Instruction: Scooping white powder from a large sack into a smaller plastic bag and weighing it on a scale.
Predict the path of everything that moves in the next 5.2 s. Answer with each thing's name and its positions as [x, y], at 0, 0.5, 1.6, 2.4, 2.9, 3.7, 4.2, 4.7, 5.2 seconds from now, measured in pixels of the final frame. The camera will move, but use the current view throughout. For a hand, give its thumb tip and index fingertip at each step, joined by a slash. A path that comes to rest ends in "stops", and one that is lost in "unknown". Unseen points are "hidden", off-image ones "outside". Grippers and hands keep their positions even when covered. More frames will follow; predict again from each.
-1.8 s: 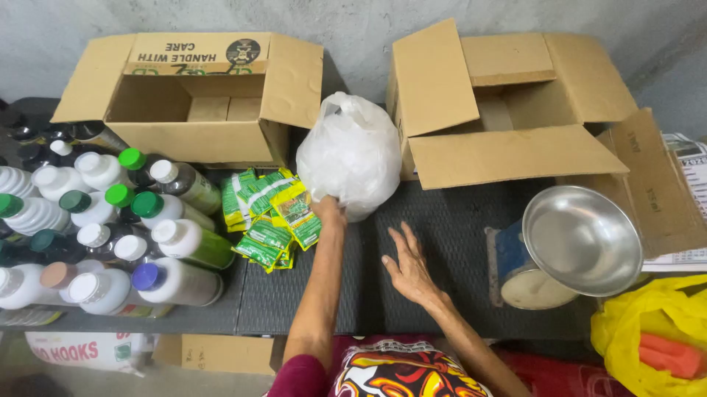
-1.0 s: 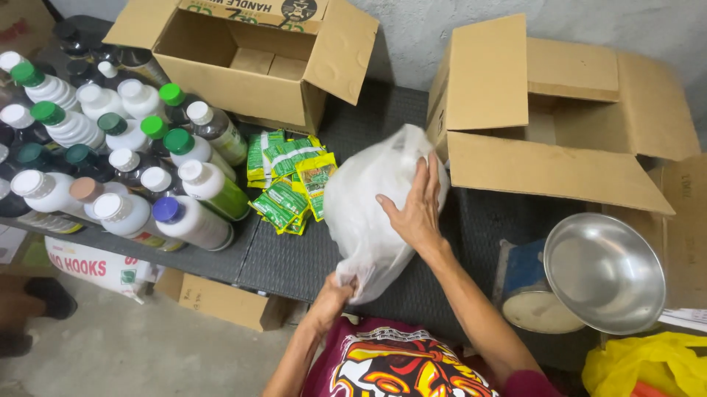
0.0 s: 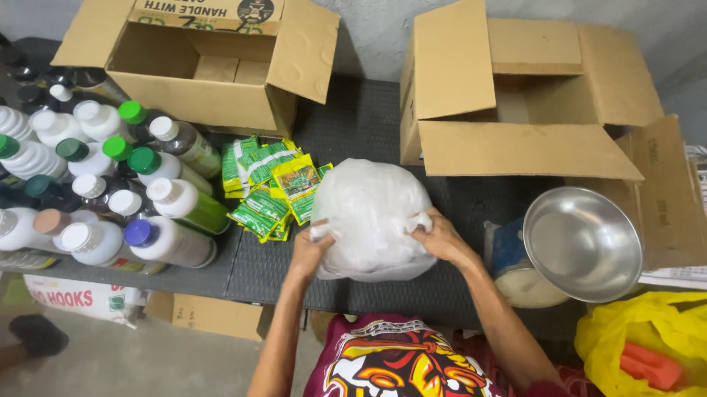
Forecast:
large white plastic bag: [372, 218] [365, 229] [379, 240] [351, 199] [355, 184] [367, 191] [366, 197] [369, 187] [370, 195]
left hand: [334, 236]/[331, 222] [317, 224]/[329, 218] [351, 232]/[316, 199] [342, 217]/[309, 179] [338, 224]/[326, 185] [360, 219]/[375, 203] [343, 224]/[347, 211] [338, 202]/[341, 174] [289, 169]/[295, 156]
right hand: [410, 231]/[411, 221] [421, 209]/[405, 207] [430, 251]/[422, 246] [383, 216]/[396, 193] [386, 212]/[397, 187] [365, 242]/[370, 213] [381, 245]/[375, 219] [373, 226]/[382, 186] [361, 225]/[368, 205]

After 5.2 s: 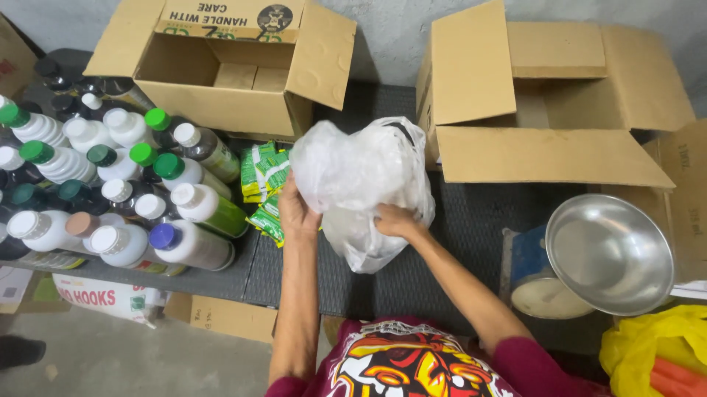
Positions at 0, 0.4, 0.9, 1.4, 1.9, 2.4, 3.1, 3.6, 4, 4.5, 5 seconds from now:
small clear plastic bag: [329, 168] [363, 191] [445, 243] [471, 285] [475, 317] [461, 287] [456, 293] [466, 297] [467, 288] [485, 297] [486, 308]
left hand: [296, 168]/[302, 155] [306, 182]/[320, 170] [406, 234]/[411, 235] [420, 265]/[436, 234] [442, 313]/[466, 294] [419, 325]/[438, 298] [422, 276]/[440, 262] [456, 273]/[462, 267] [464, 255]/[474, 237] [467, 286]/[479, 246] [605, 395]/[608, 367]
right hand: [369, 223]/[376, 203] [404, 225]/[397, 201] [476, 258]/[466, 241] [504, 326]/[513, 309] [494, 342]/[497, 312] [481, 333]/[484, 314] [476, 318]/[486, 292] [437, 318]/[462, 288] [442, 325]/[444, 302] [489, 318]/[494, 302] [650, 375]/[651, 374]

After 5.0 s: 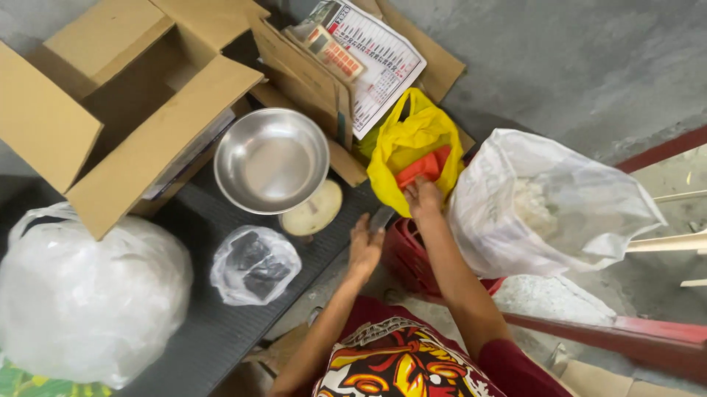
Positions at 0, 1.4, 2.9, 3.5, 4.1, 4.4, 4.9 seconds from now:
red plastic scoop: [423, 168] [461, 173] [589, 232] [546, 230] [520, 235] [507, 224] [496, 213]
yellow plastic bag: [414, 152] [394, 121] [425, 123] stops
large white sack of powder: [547, 205] [547, 205] [538, 206] [544, 218] [546, 216] [540, 217] [539, 225]
left hand: [377, 229]/[366, 211] [387, 171]/[383, 177] [486, 193]/[498, 155] [458, 215]/[453, 172] [462, 222]/[463, 182] [462, 217]/[458, 182] [461, 199]/[463, 179]
right hand: [413, 178]/[414, 176] [506, 203]/[492, 199] [590, 231]/[593, 235] [557, 246]/[558, 245] [525, 257]/[536, 240] [514, 242]/[523, 232] [502, 230]/[513, 219]

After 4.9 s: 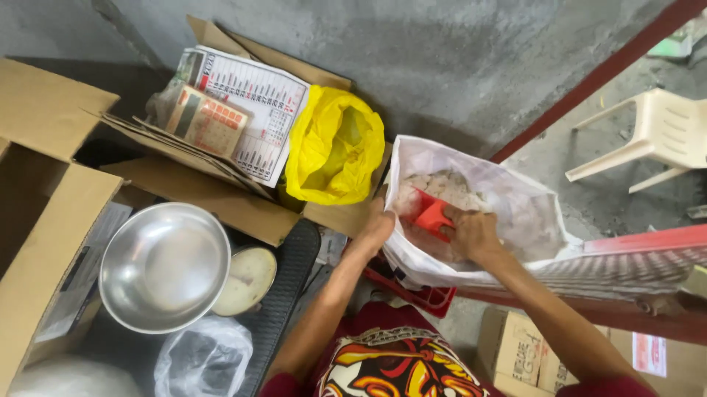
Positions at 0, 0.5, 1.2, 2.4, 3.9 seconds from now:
left hand: [394, 209]/[392, 186] [392, 215]/[398, 198] [400, 221]/[393, 175] [385, 175]/[393, 163] [390, 167]/[394, 150]
right hand: [443, 227]/[451, 212] [440, 234]/[450, 210] [435, 220]/[445, 212] [433, 216]/[443, 206] [444, 217]/[454, 212]

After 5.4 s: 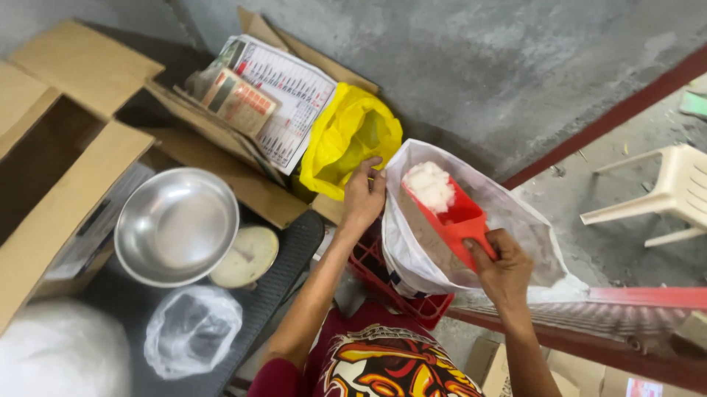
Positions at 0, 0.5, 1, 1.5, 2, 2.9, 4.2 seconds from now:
small clear plastic bag: [193, 331] [193, 331] [193, 331] [177, 329] [191, 332] [184, 328] [185, 332]
red plastic scoop: [451, 216] [406, 219] [262, 303] [211, 341] [197, 343] [173, 346] [206, 338]
left hand: [382, 175]/[379, 160] [353, 223]/[357, 204] [261, 306]/[256, 289] [173, 351]/[159, 339] [166, 347]/[142, 348] [150, 350]/[144, 346] [153, 338]/[146, 336]
right hand: [470, 241]/[483, 248] [437, 243]/[450, 242] [300, 314]/[307, 309] [235, 346]/[246, 340] [215, 343]/[217, 332] [179, 361]/[180, 358] [233, 347]/[239, 340]

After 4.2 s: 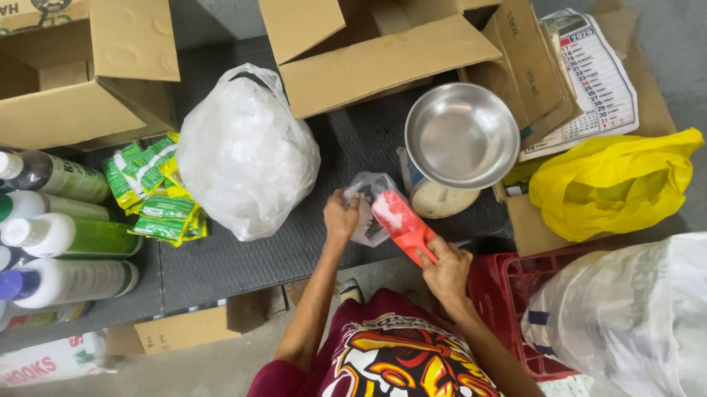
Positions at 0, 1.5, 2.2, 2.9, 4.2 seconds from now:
small clear plastic bag: [370, 207] [405, 139] [467, 121] [446, 122] [500, 124]
red plastic scoop: [404, 226] [502, 167] [576, 148] [523, 130] outside
left hand: [355, 194]/[346, 188] [413, 120]/[417, 119] [489, 115]/[476, 97] [425, 86]/[432, 90] [531, 109]/[537, 82]
right hand: [419, 249]/[429, 249] [513, 223]/[529, 233] [579, 191]/[593, 202] [535, 172]/[550, 181] outside

